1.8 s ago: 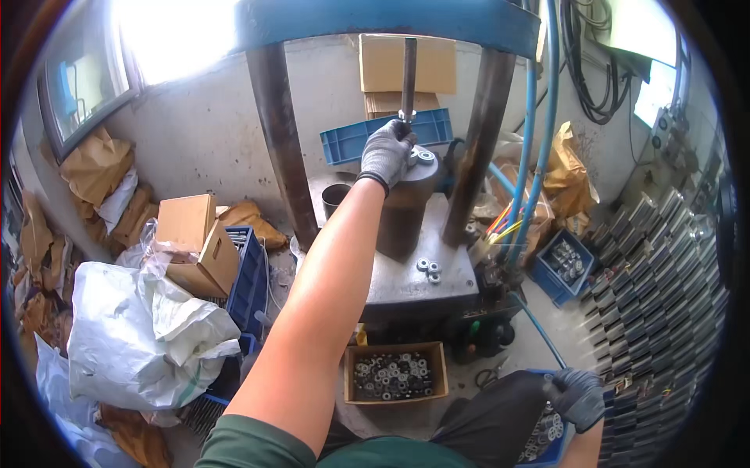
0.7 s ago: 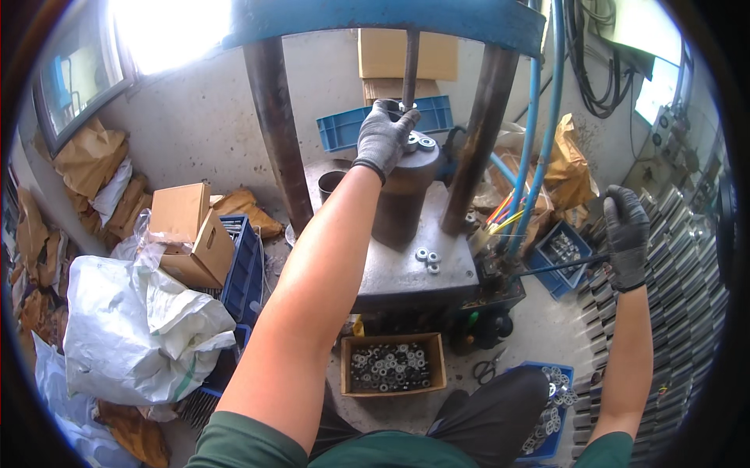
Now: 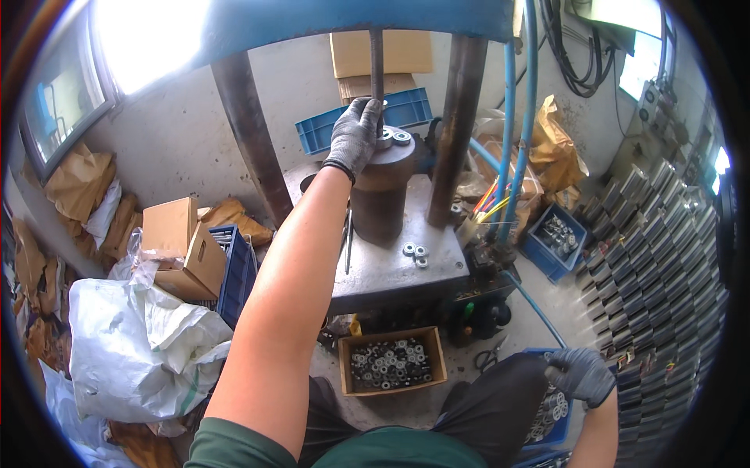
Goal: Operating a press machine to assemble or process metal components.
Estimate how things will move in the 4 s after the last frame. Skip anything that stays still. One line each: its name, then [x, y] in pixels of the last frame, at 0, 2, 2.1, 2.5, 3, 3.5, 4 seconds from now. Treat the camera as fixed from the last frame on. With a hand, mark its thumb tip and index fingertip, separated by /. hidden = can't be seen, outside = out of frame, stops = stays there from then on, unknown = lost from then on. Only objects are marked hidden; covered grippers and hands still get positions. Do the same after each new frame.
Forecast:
blue press lever with ball knob: [537, 314] [555, 245] [556, 244] [552, 236] [554, 237] [560, 260] [570, 303]
left hand: [377, 99]/[378, 104] [378, 109]/[377, 106] [380, 109]/[379, 106] [357, 108]/[352, 95] [420, 247]/[422, 225] [413, 284]/[413, 270] [423, 296]/[422, 279]
right hand: [548, 371]/[552, 362] [592, 178]/[592, 173] [588, 169]/[588, 164] [573, 158]/[575, 158] [574, 162]/[576, 162] [588, 202]/[590, 204] [469, 331]/[468, 303]

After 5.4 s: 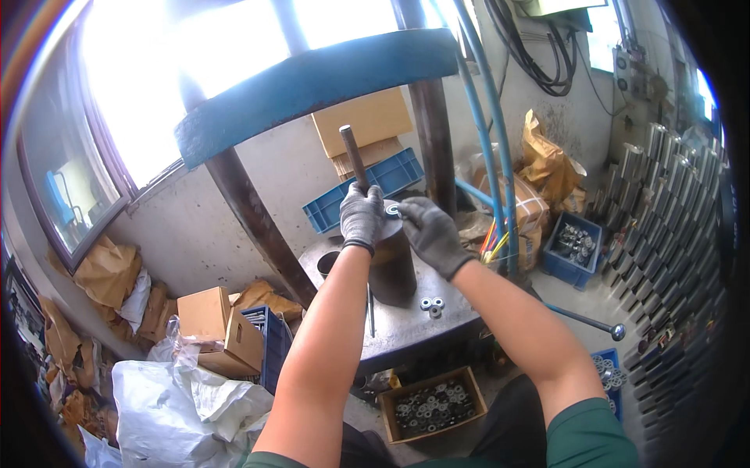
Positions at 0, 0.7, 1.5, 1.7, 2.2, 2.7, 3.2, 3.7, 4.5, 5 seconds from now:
blue press lever with ball knob: [580, 318] [580, 318] [570, 316] [568, 316] [561, 307] [562, 331] [563, 328] stops
thick steel pressing tube: [354, 158] [317, 188] [347, 145] [367, 132] [373, 128] [370, 128] [370, 131] stops
steel shaft with fitted wheels: hidden [374, 197] [383, 189] [385, 189] [390, 188] [395, 188] [393, 187] [393, 188] hidden hidden
left hand: [376, 185]/[371, 190] [355, 181]/[359, 183] [383, 162]/[380, 168] [393, 159]/[385, 164] stops
right hand: [407, 221]/[402, 209] [391, 212]/[394, 195] [534, 324]/[531, 310] [587, 333]/[590, 323] [582, 310]/[578, 298] [581, 390]/[587, 383] [586, 379]/[588, 372] [589, 362]/[589, 357] [586, 368]/[583, 359] [582, 370]/[579, 360]

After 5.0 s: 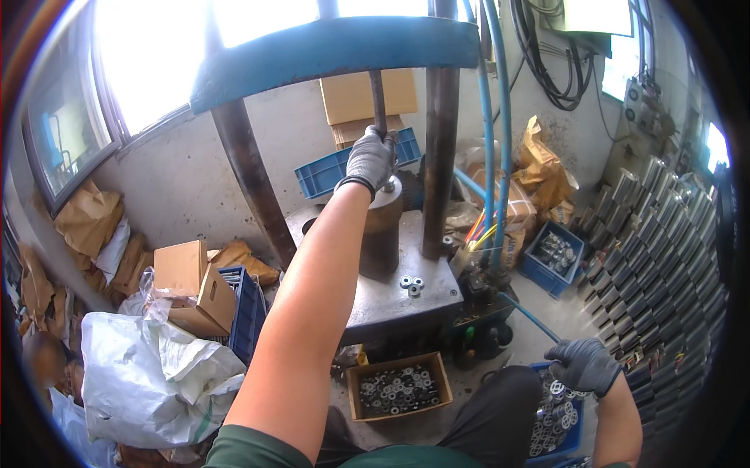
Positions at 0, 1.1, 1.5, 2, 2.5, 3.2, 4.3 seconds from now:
blue press lever with ball knob: [534, 321] [534, 321] [537, 306] [535, 259] [535, 282] [551, 309] [551, 309]
thick steel pressing tube: [379, 103] [377, 105] [376, 103] [376, 109] [364, 262] [366, 302] [368, 298]
steel shaft with fitted wheels: hidden hidden hidden hidden [404, 329] [377, 374] [586, 453]
left hand: [392, 133]/[383, 138] [391, 135]/[381, 140] [394, 134]/[386, 139] [391, 139]/[388, 143] [386, 292]/[405, 304] [380, 340]/[386, 359] [392, 384]/[406, 370]
right hand: [552, 368]/[549, 358] [552, 371]/[549, 362] [567, 312]/[567, 303] [554, 183]/[556, 179] [570, 240]/[569, 233] [415, 369]/[406, 371] outside/[573, 465]

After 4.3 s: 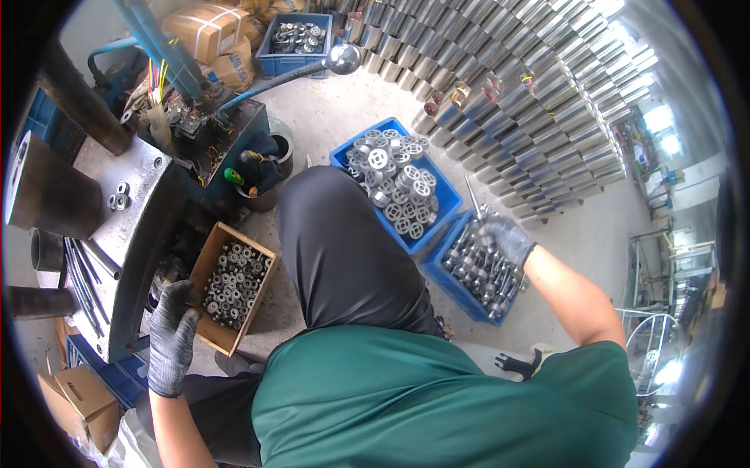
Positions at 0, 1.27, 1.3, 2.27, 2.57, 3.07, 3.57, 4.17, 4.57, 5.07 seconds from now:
thin steel shaft: [75, 267] [75, 267] [75, 267] [75, 267] [75, 267] [75, 267] [75, 267] [87, 269] [72, 304] [85, 263]
left hand: [192, 315]/[189, 287] [212, 322]/[209, 304] [212, 323]/[209, 304] [232, 320]/[220, 306] [199, 291]/[186, 276] [118, 273]/[106, 264] [127, 280]/[120, 280] [135, 284]/[126, 279] [91, 298]/[83, 301] [95, 253]/[79, 252]
right hand: [481, 232]/[476, 228] [489, 243]/[495, 231] [488, 241]/[495, 230] [481, 228]/[491, 224] [459, 153]/[458, 147] [153, 227]/[136, 220] [149, 209]/[135, 202] [165, 217]/[149, 213] [163, 212]/[152, 211] [147, 195]/[137, 189]

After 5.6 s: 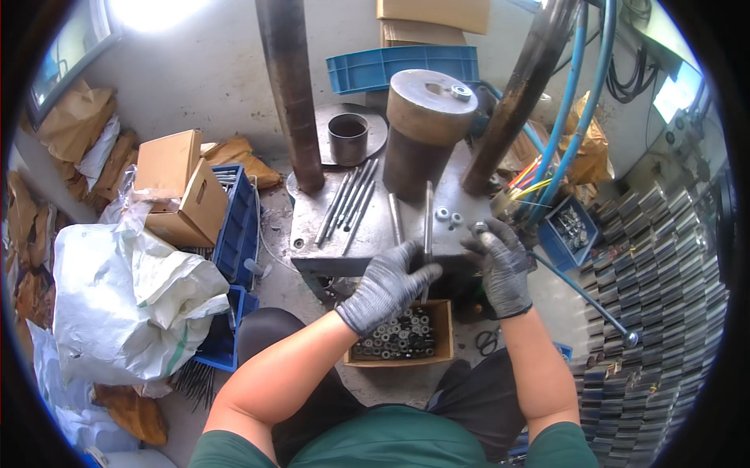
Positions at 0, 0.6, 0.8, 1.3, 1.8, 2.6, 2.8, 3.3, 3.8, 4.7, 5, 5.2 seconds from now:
thin steel shaft: [428, 238] [457, 267] [456, 269] [454, 271] [462, 263] [558, 399] [567, 415] [563, 414] [565, 408] [561, 394] [578, 414] [604, 427]
small steel bearing: [479, 229] [481, 235] [477, 243] [462, 257] hidden hidden hidden hidden hidden hidden hidden hidden
left hand: [439, 268]/[430, 260] [447, 301]/[428, 289] [446, 300]/[428, 288] [448, 301]/[430, 289] [437, 286]/[437, 257] [410, 326]/[409, 305] [395, 334]/[399, 315] [391, 334]/[395, 316] [393, 335]/[395, 316] [398, 339]/[397, 318] [406, 342]/[407, 320] [427, 364]/[434, 342]
right hand: [486, 235]/[484, 220] [491, 242]/[484, 230] [486, 240]/[473, 236] [470, 248]/[455, 248] [447, 263]/[430, 258] [557, 350]/[550, 354] [577, 410]/[569, 408] [570, 407]/[561, 409] [559, 399]/[554, 403] [547, 394]/[548, 397] [561, 407]/[566, 402] [580, 410]/[590, 392]

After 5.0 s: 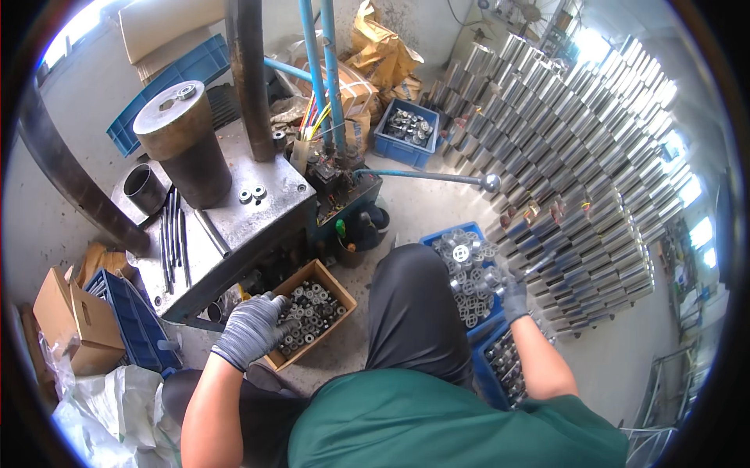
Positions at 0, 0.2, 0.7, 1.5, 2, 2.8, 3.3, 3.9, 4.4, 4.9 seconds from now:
thin steel shaft: [526, 273] [552, 273] [367, 220] [338, 237] [354, 223] [344, 237] [345, 264] [360, 238] [342, 247] [272, 281]
small steel bearing: hidden hidden [357, 229] [339, 235] [355, 215] [343, 240] [337, 270] [356, 244] [337, 254] [277, 285]
perforated metal wheel: hidden [496, 288] [293, 273] [294, 298] [233, 328] [146, 277] stops
perforated metal wheel: hidden [501, 265] [303, 238] [304, 273] [319, 250] [298, 278] [288, 294] [242, 276] [209, 261] [211, 260]
perforated metal wheel: hidden hidden hidden [327, 286] [341, 268] [323, 291] [322, 290] [319, 289] [317, 297] hidden
left hand: [294, 322]/[284, 303] [320, 330]/[314, 307] [329, 286]/[305, 256] [302, 319]/[297, 272] [237, 358]/[243, 308] [151, 270]/[136, 261] [285, 290]/[294, 281] [233, 263]/[221, 257] [214, 261]/[193, 246] [305, 297]/[308, 289]
right hand: [506, 276]/[509, 269] [515, 272]/[514, 251] [318, 253]/[312, 223] [318, 264]/[299, 277] [333, 245]/[315, 255] [315, 273]/[302, 271] [302, 299]/[281, 268] [315, 275]/[291, 251] [301, 281]/[292, 263] [302, 311]/[297, 279]

